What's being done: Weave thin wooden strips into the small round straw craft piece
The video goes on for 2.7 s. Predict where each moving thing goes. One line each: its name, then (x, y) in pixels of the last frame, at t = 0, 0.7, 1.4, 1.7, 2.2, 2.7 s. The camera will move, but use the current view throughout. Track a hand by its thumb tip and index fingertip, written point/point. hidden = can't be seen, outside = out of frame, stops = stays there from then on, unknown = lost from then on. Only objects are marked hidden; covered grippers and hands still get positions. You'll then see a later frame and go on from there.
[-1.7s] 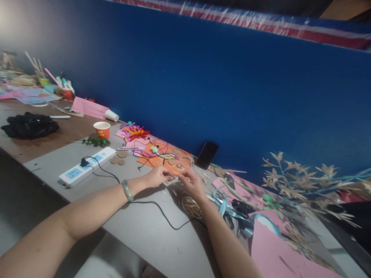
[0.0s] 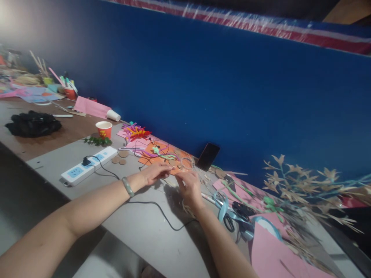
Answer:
left hand: (173, 168)/(173, 171) (177, 180)/(175, 184) (176, 176)/(176, 176) (177, 175)/(175, 176) (176, 181)/(174, 183) (176, 179)/(173, 182)

